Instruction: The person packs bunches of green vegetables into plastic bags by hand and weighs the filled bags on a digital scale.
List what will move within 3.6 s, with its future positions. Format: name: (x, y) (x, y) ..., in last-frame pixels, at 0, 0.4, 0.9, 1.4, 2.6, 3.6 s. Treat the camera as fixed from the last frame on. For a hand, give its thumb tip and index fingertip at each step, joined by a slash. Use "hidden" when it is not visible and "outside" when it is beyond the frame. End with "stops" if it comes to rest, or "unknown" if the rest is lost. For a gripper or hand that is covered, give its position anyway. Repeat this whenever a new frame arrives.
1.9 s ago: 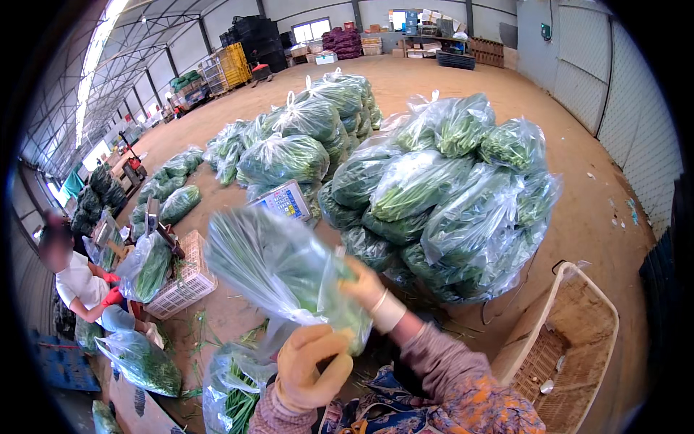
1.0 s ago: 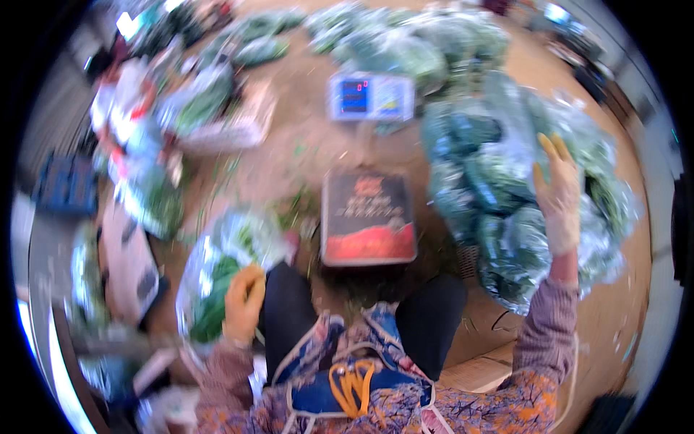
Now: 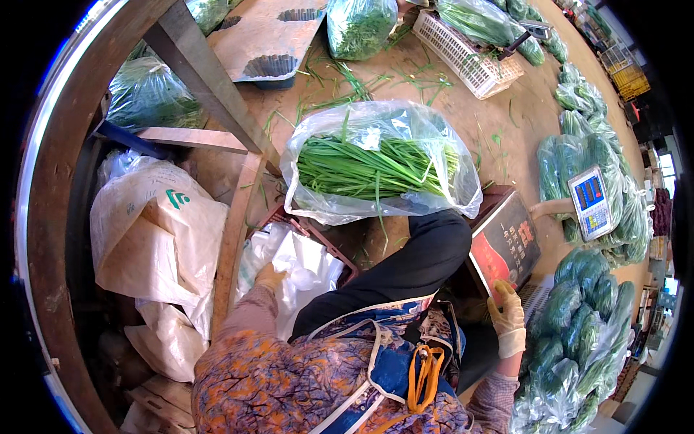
thin clear plastic bag: (295, 271) (275, 273) (268, 265) (500, 266) (503, 311) (499, 302)
left hand: (288, 272)/(272, 266) (272, 267)/(251, 261) (254, 253)/(251, 258) (516, 261)/(522, 242) (499, 305)/(501, 299) (493, 297)/(489, 296)
right hand: (492, 300)/(499, 283) (485, 289)/(490, 272) (484, 293)/(489, 279) (532, 294)/(497, 279) (512, 297)/(503, 296) (511, 292)/(494, 303)

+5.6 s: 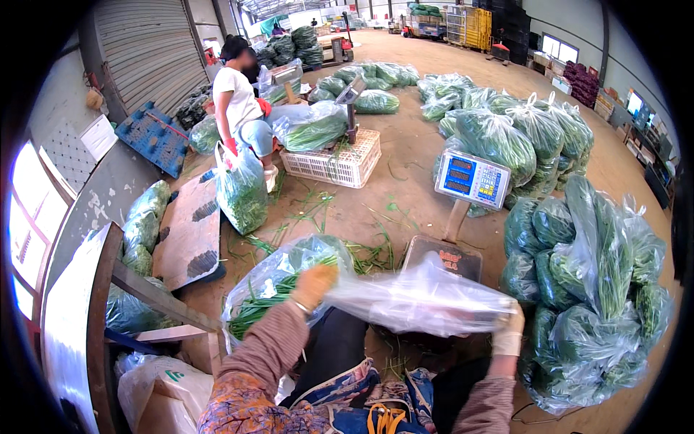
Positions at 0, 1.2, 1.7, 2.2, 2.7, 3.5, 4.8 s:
thin clear plastic bag: (418, 302) (420, 296) (438, 287) stops
large open bag of chives: (276, 288) (276, 288) (276, 288) (276, 288) (276, 288) (286, 282) (309, 303)
left hand: (342, 283)/(340, 284) (429, 324)/(428, 300) (450, 369)/(453, 363) (433, 371)/(442, 366) (440, 387)/(447, 370) (328, 297)/(310, 261) (330, 289)/(331, 287)
right hand: (496, 300)/(493, 301) (470, 303)/(491, 280) (456, 299)/(476, 280) (492, 295)/(480, 276) (467, 280)/(459, 262) (368, 230)/(367, 235) (344, 300)/(358, 294)

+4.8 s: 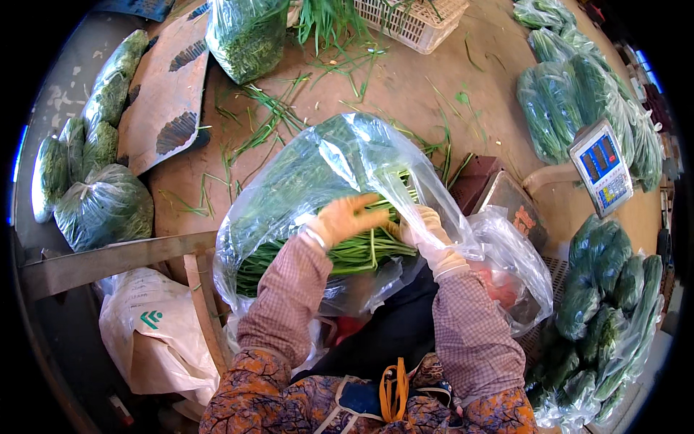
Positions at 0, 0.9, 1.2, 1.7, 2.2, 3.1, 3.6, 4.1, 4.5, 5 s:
large open bag of chives: (331, 212) (329, 214) (334, 214) (314, 242) stops
bunch of green chives: hidden hidden (335, 251) (323, 252) (328, 201) (316, 235) (316, 231) (366, 206) (365, 217) (281, 258)
left hand: (381, 221)/(375, 205) (378, 221)/(374, 220) (352, 212)/(359, 208) (351, 260)/(370, 262) (360, 277)/(371, 278) (386, 274)/(383, 254) (384, 277)/(379, 252) (356, 249)/(370, 244) (366, 284)/(388, 276) (313, 297)/(334, 287)
right hand: (386, 225)/(404, 216) (375, 186)/(387, 184) (374, 214)/(396, 205) (401, 268)/(393, 229) (407, 241)/(411, 212) (385, 296)/(399, 257) (369, 296)/(390, 244) (408, 318)/(405, 298) (415, 300)/(414, 285) (330, 339)/(333, 304)

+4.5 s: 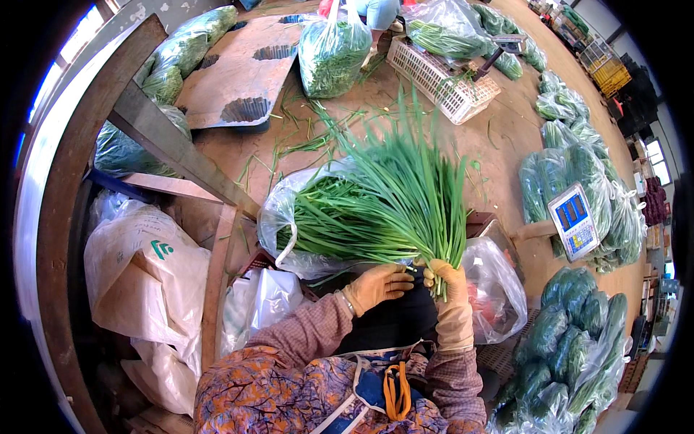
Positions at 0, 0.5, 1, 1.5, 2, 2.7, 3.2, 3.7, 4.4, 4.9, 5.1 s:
thin clear plastic bag: (490, 291) (490, 291) (490, 291) (490, 291) (490, 291) (490, 291) (490, 291) (490, 291) (490, 291) (469, 288) (458, 275)
bunch of green chives: (412, 201) (333, 223) (314, 232) (456, 202) (519, 254) (504, 277) (516, 277) (523, 287) (566, 300) (591, 329) (581, 282)
left hand: (390, 262)/(404, 265) (346, 263)/(360, 264) (309, 273)/(323, 268) (406, 289)/(398, 238) (423, 283)/(428, 262) (475, 275)/(484, 268) (477, 237)/(478, 215) (511, 278)/(509, 271) (562, 234)/(552, 232) (447, 270)/(455, 232) (468, 252)/(463, 239)
right hand: (434, 265)/(433, 257) (353, 298)/(363, 270) (366, 245)/(350, 252) (419, 260)/(401, 236) (489, 298)/(472, 279) (475, 341)/(460, 313) (468, 338)/(465, 308) (463, 337)/(462, 317) (522, 335)/(522, 312) (554, 354)/(560, 323) (527, 318)/(531, 303)

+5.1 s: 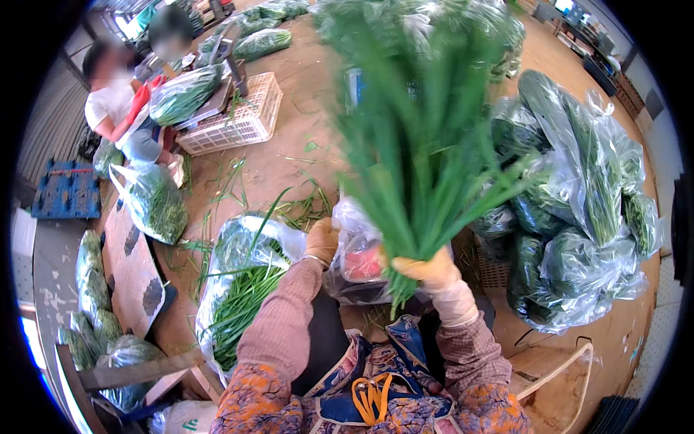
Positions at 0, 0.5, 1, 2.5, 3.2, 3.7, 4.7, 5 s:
thin clear plastic bag: (363, 252) (386, 239) (388, 221) (376, 228) stops
bunch of green chives: (418, 152) (319, 239) (397, 212) (386, 246) stops
bunch of green chives: hidden hidden hidden (240, 322) (223, 296) (176, 314) (378, 251) (384, 240)
left hand: (344, 231)/(334, 224) (285, 211)/(290, 215) (255, 250)/(252, 234) (283, 333)/(292, 325) (243, 324)/(267, 306) (220, 330)/(226, 302) (325, 295)/(329, 278) (342, 289)/(348, 279)
right hand: (393, 263)/(388, 240) (382, 262)/(383, 240) (411, 246)/(421, 224) (272, 313)/(279, 300) (264, 317)/(262, 312) (257, 337)/(241, 308) (384, 291)/(365, 279) (390, 297)/(370, 281)

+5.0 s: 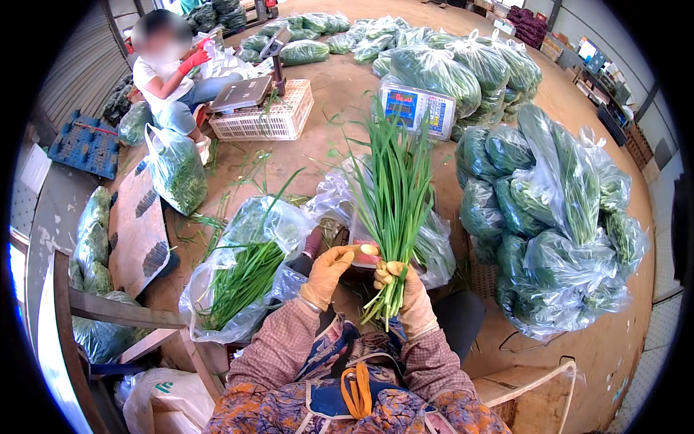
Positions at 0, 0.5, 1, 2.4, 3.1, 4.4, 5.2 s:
large open bag of chives: (247, 271) (247, 271) (247, 271) (247, 271) (247, 271) (245, 266) (243, 255)
bunch of green chives: (394, 217) (405, 196) (279, 208) (370, 202) (395, 231) stops
left hand: (352, 255)/(358, 248) (340, 227)/(308, 192) (322, 205)/(311, 186) (306, 160)/(308, 160) (343, 226)/(302, 189) (271, 263)/(265, 252) (294, 276)/(293, 252)
right hand: (392, 266)/(376, 254) (389, 274)/(382, 250) (348, 253)/(345, 226) (421, 236)/(421, 228) (429, 264)/(449, 241) (308, 257)/(319, 230) (330, 211)/(319, 210)

